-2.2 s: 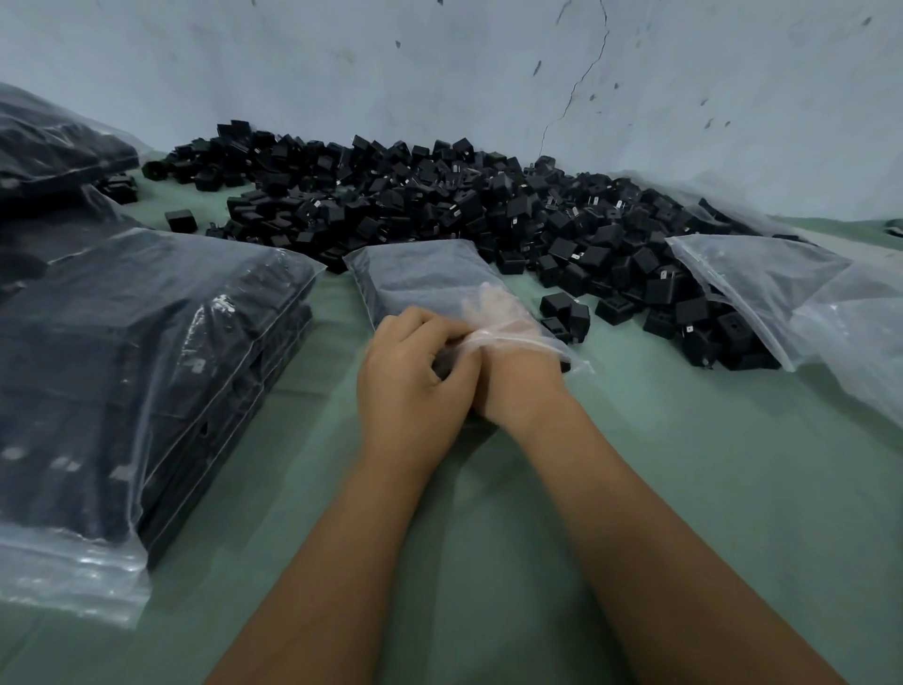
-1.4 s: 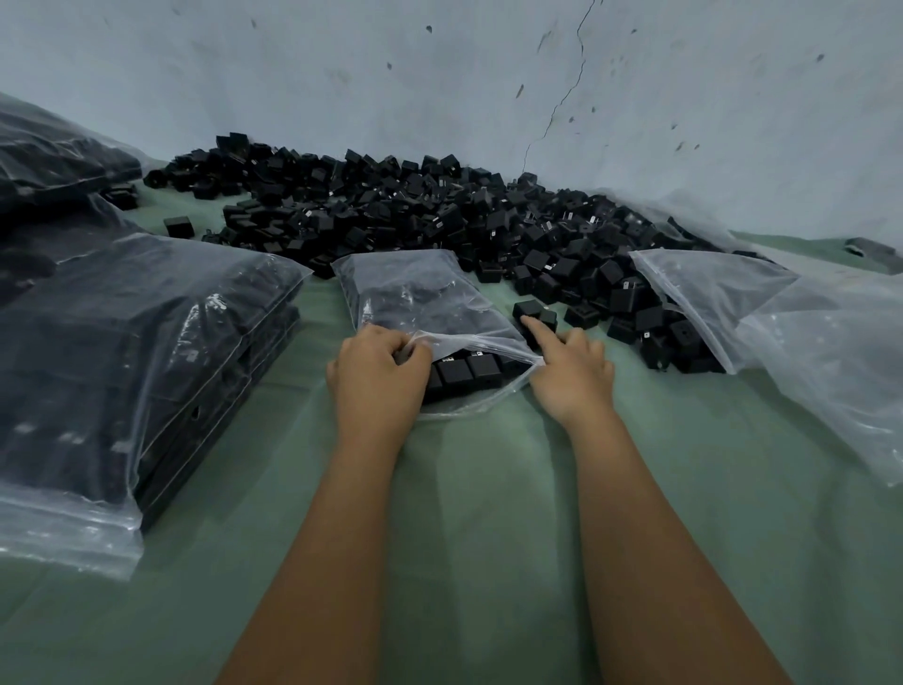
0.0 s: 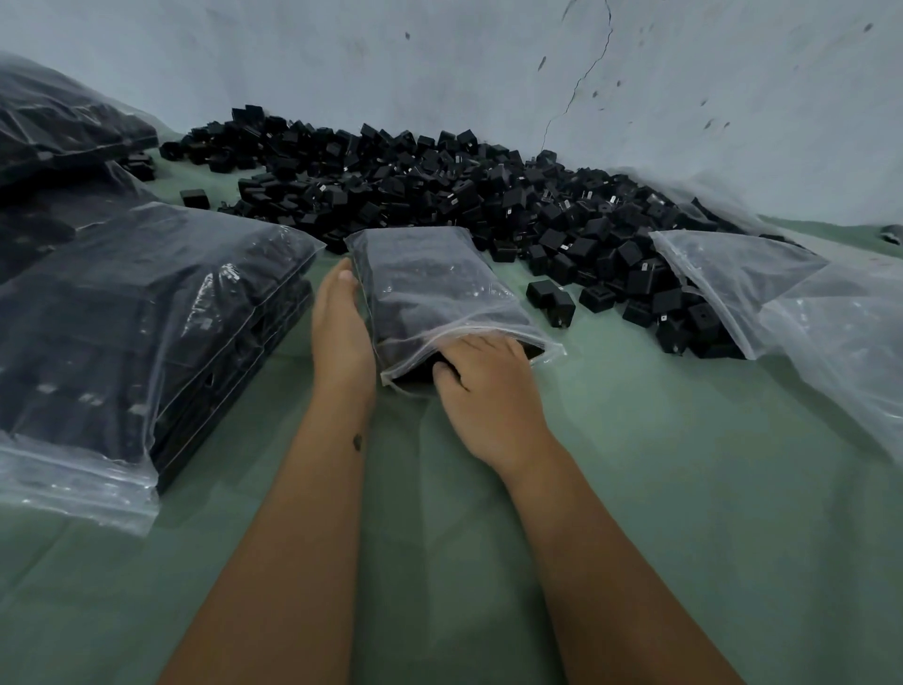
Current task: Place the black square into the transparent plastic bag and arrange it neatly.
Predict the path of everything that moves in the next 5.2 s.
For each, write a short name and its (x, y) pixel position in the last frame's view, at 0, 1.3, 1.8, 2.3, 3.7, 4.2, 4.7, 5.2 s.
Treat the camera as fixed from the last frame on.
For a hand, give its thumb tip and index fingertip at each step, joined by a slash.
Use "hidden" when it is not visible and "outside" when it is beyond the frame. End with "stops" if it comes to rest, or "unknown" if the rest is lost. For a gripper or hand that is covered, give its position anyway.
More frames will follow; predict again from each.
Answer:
clear zip bag filled with black squares: (440, 299) (443, 306) (442, 301) (431, 292) (434, 281) (434, 281) (439, 302) (441, 302)
small black square block: (560, 308) (560, 308) (588, 304) hidden hidden hidden hidden hidden
small black square block: (673, 335) (673, 335) (673, 335) (673, 335) (673, 335) (673, 335) (679, 326) (607, 335)
left hand: (346, 273)/(354, 254) (398, 317)/(403, 290) (493, 346)/(452, 290) (439, 302)/(439, 295) (451, 312)/(451, 321) (445, 305)/(450, 316) (431, 315)/(425, 348) (436, 315)/(428, 349)
right hand: (442, 358)/(427, 358) (570, 302)/(553, 286) (567, 294)/(584, 282) (466, 342)/(451, 311) (442, 337)/(438, 345) (436, 350)/(417, 331) (634, 343)/(654, 315) (601, 342)/(599, 314)

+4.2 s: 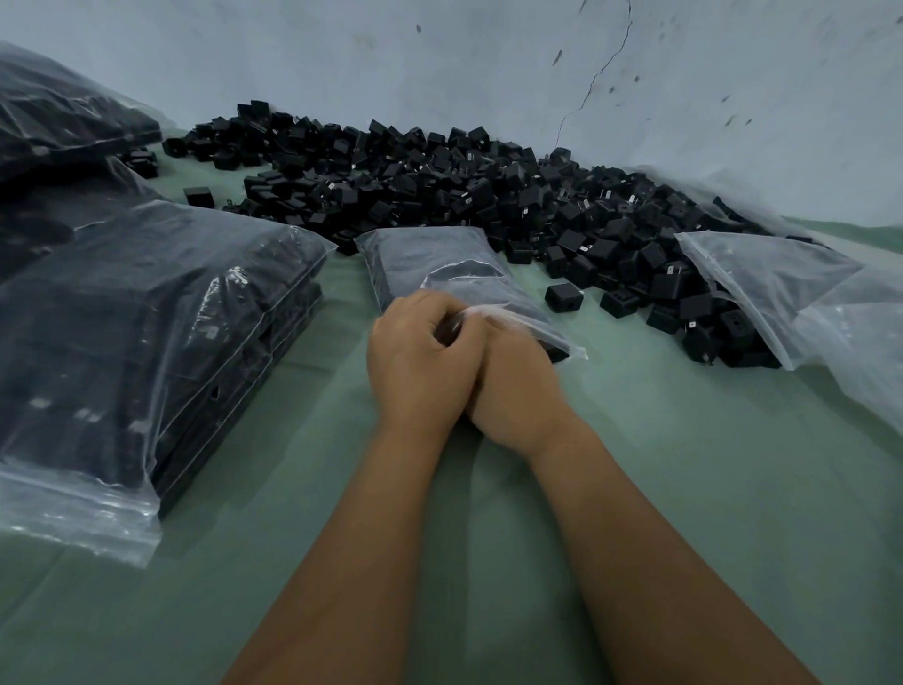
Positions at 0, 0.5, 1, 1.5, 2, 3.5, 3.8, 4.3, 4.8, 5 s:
clear zip bag filled with black squares: (454, 285) (458, 308) (461, 308) (462, 308) (462, 309) (453, 285) (451, 284) (451, 289) (484, 310) (492, 312)
small black square block: (700, 345) (711, 334) (634, 342) (607, 348) (603, 341) hidden hidden hidden hidden hidden
left hand: (467, 311)/(472, 324) (450, 321)/(444, 356) (456, 321)/(448, 359) (458, 325)/(458, 353) (461, 322)/(465, 350) (474, 309)/(478, 318) (474, 310)/(472, 322) (443, 293)/(470, 299) (479, 348)/(455, 291) (476, 359)/(456, 298)
right hand: (455, 358)/(434, 338) (663, 351)/(683, 321) (627, 350)/(625, 320) (589, 337)/(599, 335) (597, 351)/(594, 326) (463, 338)/(459, 332) (458, 335)/(457, 330) (503, 329)/(505, 351) (580, 362)/(567, 365) (598, 401)/(581, 365)

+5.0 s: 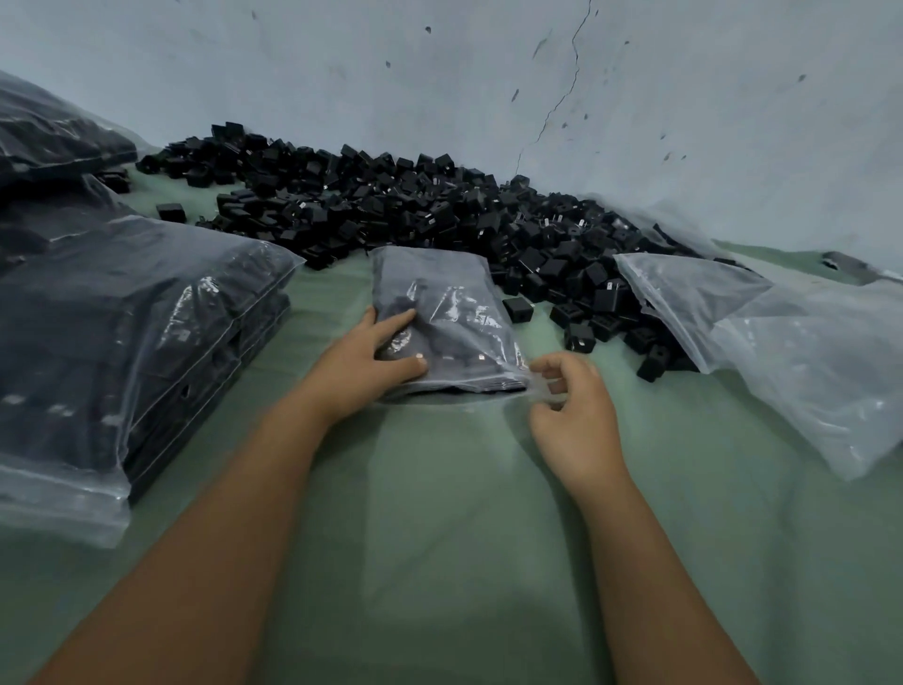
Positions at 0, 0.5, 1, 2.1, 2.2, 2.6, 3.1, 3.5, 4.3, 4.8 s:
left hand: (431, 364)/(416, 309) (446, 406)/(456, 372) (449, 395)/(458, 390) (445, 387)/(440, 391) (446, 394)/(447, 392) (439, 393)/(455, 382) (368, 405)/(380, 392) (358, 411)/(377, 393) (383, 405)/(380, 399) (381, 401)/(373, 397)
right hand: (541, 401)/(524, 368) (554, 404)/(535, 390) (544, 383)/(538, 381) (548, 389)/(545, 389) (549, 388)/(547, 389) (547, 393)/(541, 385) (555, 385)/(559, 391) (557, 387)/(559, 390) (429, 413)/(421, 411) (446, 404)/(440, 397)

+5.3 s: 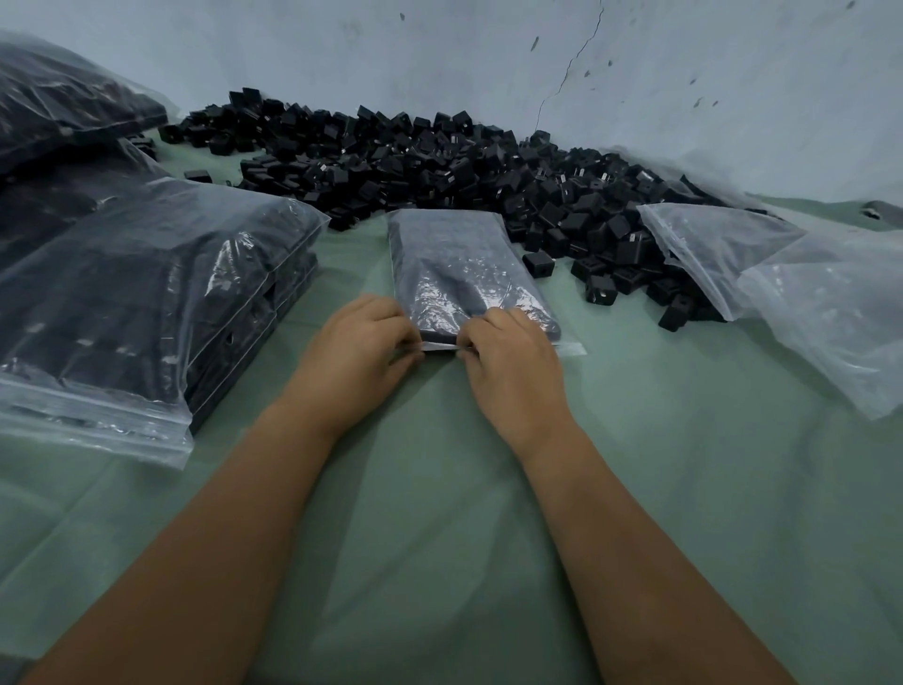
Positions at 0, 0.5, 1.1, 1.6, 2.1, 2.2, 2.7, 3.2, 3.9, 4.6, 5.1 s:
clear zip bag filled with black squares: (463, 277) (461, 277) (460, 278) (460, 278) (458, 279) (458, 280) (455, 280) (454, 280) (450, 281) (447, 281) (443, 283)
left hand: (414, 356)/(407, 348) (414, 353)/(412, 347) (422, 353)/(418, 349) (427, 349)/(423, 350) (435, 355)/(431, 350) (430, 352)/(433, 350) (438, 350)/(436, 350) (436, 341)/(421, 348) (430, 344)/(424, 346) (448, 351)/(440, 350) (453, 351)/(445, 349)
right hand: (469, 347)/(471, 349) (485, 345)/(478, 347) (478, 346)/(477, 348) (475, 346)/(472, 352) (489, 359)/(474, 357) (484, 355)/(474, 357) (481, 358)/(478, 364) (481, 362)/(471, 360) (497, 361)/(496, 361) (491, 361)/(481, 366) (479, 351)/(484, 354)

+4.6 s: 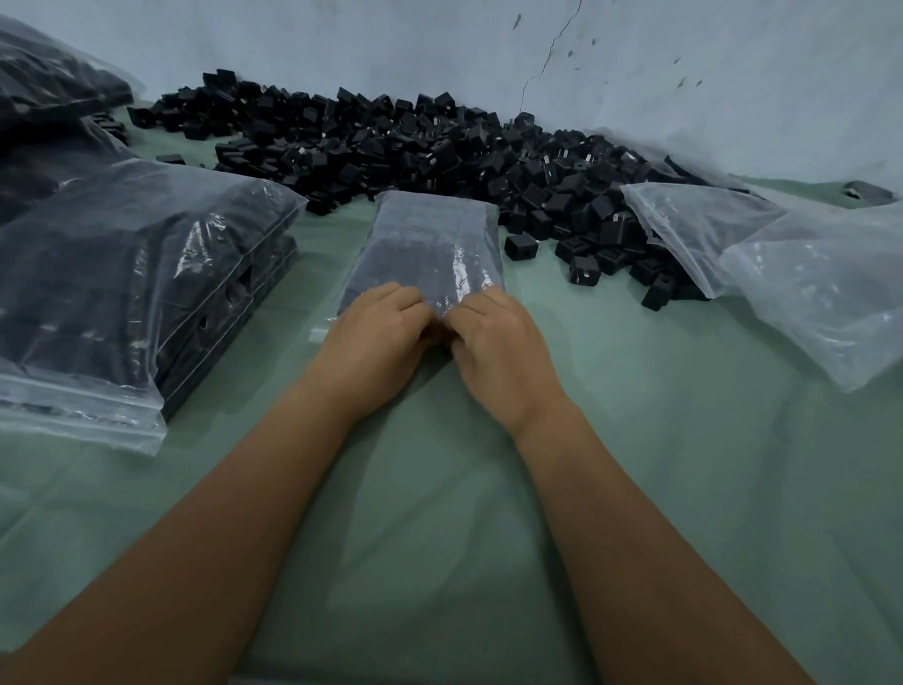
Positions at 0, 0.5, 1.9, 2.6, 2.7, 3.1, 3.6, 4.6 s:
clear zip bag filled with black squares: (426, 261) (423, 264) (418, 263) (418, 265) (418, 265) (419, 264) (412, 264) (447, 217)
left hand: (430, 332)/(421, 332) (434, 333)/(426, 331) (434, 341)/(430, 341) (439, 339)/(434, 336) (440, 335)/(433, 333) (439, 326)/(432, 330) (448, 332)/(449, 332) (406, 277)/(404, 289)
right hand: (472, 342)/(462, 347) (461, 332)/(467, 336) (463, 338)/(473, 340) (464, 338)/(471, 340) (466, 334)/(473, 341) (486, 339)/(497, 341) (481, 334)/(474, 335) (539, 269)/(542, 270)

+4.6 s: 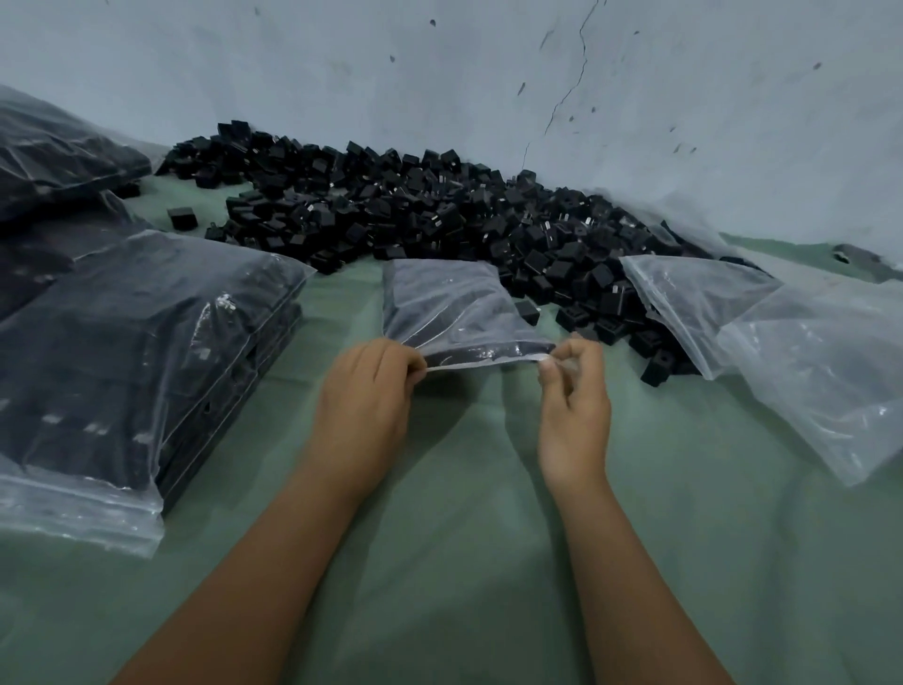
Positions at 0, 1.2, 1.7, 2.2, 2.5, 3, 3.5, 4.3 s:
clear zip bag filled with black squares: (454, 314) (328, 313) (18, 264) (334, 200) stops
empty clear zip bag: (696, 302) (696, 302) (696, 302) (696, 302) (696, 302) (708, 255) (494, 316) (481, 466)
left hand: (412, 363)/(409, 372) (335, 320)/(341, 288) outside (268, 241)/(283, 198) (552, 380)/(580, 391) (562, 328)/(552, 310) (455, 310)/(449, 270) (480, 387)/(484, 359)
right hand: (542, 356)/(545, 360) (439, 284)/(390, 295) (152, 212)/(246, 245) (485, 308)/(517, 281) (658, 373)/(661, 362) (641, 338)/(684, 288) (533, 371)/(556, 398) (429, 315)/(416, 315)

